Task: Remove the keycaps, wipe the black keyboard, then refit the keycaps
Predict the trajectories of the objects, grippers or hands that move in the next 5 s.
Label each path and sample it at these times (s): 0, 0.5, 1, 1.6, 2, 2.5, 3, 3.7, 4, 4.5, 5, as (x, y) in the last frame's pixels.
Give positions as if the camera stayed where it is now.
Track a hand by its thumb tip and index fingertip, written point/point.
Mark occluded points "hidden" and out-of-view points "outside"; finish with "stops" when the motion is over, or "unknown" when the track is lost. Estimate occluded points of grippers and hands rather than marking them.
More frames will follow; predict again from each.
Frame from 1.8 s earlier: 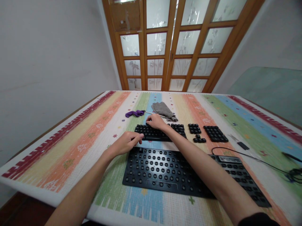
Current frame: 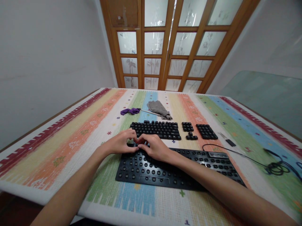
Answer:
right hand: (139, 146)/(137, 145) (141, 148)/(138, 148) (141, 148)/(138, 148) (141, 148)/(140, 146) (141, 149)/(139, 146) (142, 148)/(140, 147) (141, 148)/(139, 147) (142, 147)/(137, 147) (143, 147)/(139, 148) (148, 121)/(147, 122) (147, 121)/(145, 122)

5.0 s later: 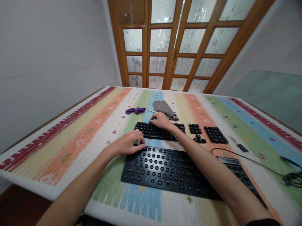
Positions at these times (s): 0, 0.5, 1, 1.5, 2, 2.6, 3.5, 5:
black keycap: (151, 122) (150, 121) (151, 143) (151, 146) (151, 148) hidden hidden hidden
black keycap: (155, 122) (155, 122) (155, 122) (155, 122) (155, 122) (155, 122) (155, 120) (156, 147)
left hand: (146, 146)/(144, 148) (145, 143)/(145, 145) (146, 142)/(148, 143) (148, 145)/(148, 147) (149, 146)/(147, 148) (149, 146)/(147, 148) (149, 146)/(147, 148) (153, 150)/(155, 151)
right hand: (152, 121)/(150, 122) (151, 123)/(149, 123) (150, 148)/(150, 146) (151, 148)/(150, 147) (150, 149)/(149, 150) (152, 149)/(150, 148) (156, 121)/(153, 122) (158, 150)/(155, 148)

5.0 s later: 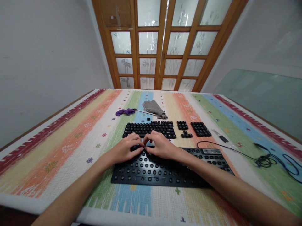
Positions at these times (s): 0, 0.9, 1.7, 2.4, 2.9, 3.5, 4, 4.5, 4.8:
black keycap: (148, 119) (148, 119) (148, 118) (149, 128) (151, 143) (150, 145) stops
left hand: (143, 149)/(144, 150) (143, 152)/(144, 151) (144, 151)/(143, 151) (144, 146)/(146, 144) (148, 148)/(150, 142) (148, 150)/(151, 148) stops
right hand: (147, 148)/(144, 147) (147, 146)/(144, 146) (150, 119)/(147, 119) (149, 131)/(147, 129) (152, 144)/(148, 141) (152, 147)/(147, 145) (154, 149)/(151, 146) stops

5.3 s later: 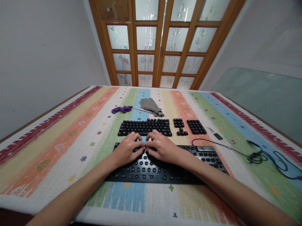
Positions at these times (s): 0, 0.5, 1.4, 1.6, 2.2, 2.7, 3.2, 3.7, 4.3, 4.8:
black keycap: (148, 119) (148, 119) (149, 119) (148, 118) (151, 144) (150, 147) hidden hidden hidden hidden
left hand: (144, 147)/(145, 149) (144, 149)/(145, 148) (136, 144)/(139, 142) (136, 144)/(140, 141) (144, 153)/(150, 145) (147, 154)/(151, 146) stops
right hand: (147, 149)/(145, 149) (149, 136)/(147, 138) (150, 119)/(148, 120) (149, 118)/(147, 118) (152, 145)/(150, 143) (152, 147)/(151, 146) (151, 146)/(149, 145) (155, 126)/(152, 127) (152, 118)/(151, 121) (152, 121)/(151, 121)

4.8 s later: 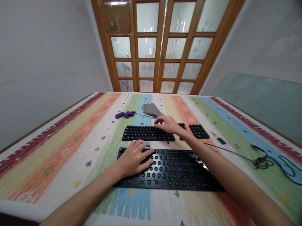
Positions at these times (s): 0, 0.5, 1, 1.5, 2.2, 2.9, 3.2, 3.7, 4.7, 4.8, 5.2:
black keycap: (155, 124) (159, 151) (159, 151) (158, 151) (158, 152) hidden hidden hidden (159, 151) stops
left hand: (153, 161)/(155, 152) (152, 159)/(156, 151) (154, 162)/(160, 151) (155, 162)/(160, 151) (156, 163)/(159, 152) (154, 160)/(155, 147) (148, 154)/(148, 145) (148, 157)/(151, 150) (145, 159)/(150, 151) (141, 156)/(147, 147) (136, 154)/(141, 153)
right hand: (155, 125)/(154, 125) (161, 150)/(159, 149) (160, 150)/(158, 150) (160, 151)/(158, 151) (160, 151)/(158, 151) (161, 150)/(158, 149) (160, 151)/(157, 152) (156, 150)/(153, 150) (160, 124)/(157, 125) (160, 123)/(157, 125) (157, 123)/(156, 124)

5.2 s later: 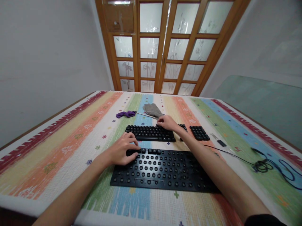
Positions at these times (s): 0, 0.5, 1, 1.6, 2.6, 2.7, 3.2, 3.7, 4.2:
black keycap: (158, 124) (158, 124) (166, 149) (163, 151) hidden hidden hidden hidden hidden
left hand: (137, 153)/(141, 153) (141, 152)/(145, 148) (158, 155)/(160, 148) (162, 153)/(161, 153) (165, 155)/(163, 157) (165, 156)/(164, 157) (164, 155)/(164, 159) (164, 156)/(163, 158) (163, 157)/(164, 154)
right hand: (158, 123)/(157, 125) (158, 126)/(157, 125) (165, 150)/(164, 150) (164, 151)/(162, 152) (164, 153)/(165, 157) (164, 154)/(165, 158) (166, 153)/(166, 157) (167, 126)/(165, 128) (162, 124)/(161, 125)

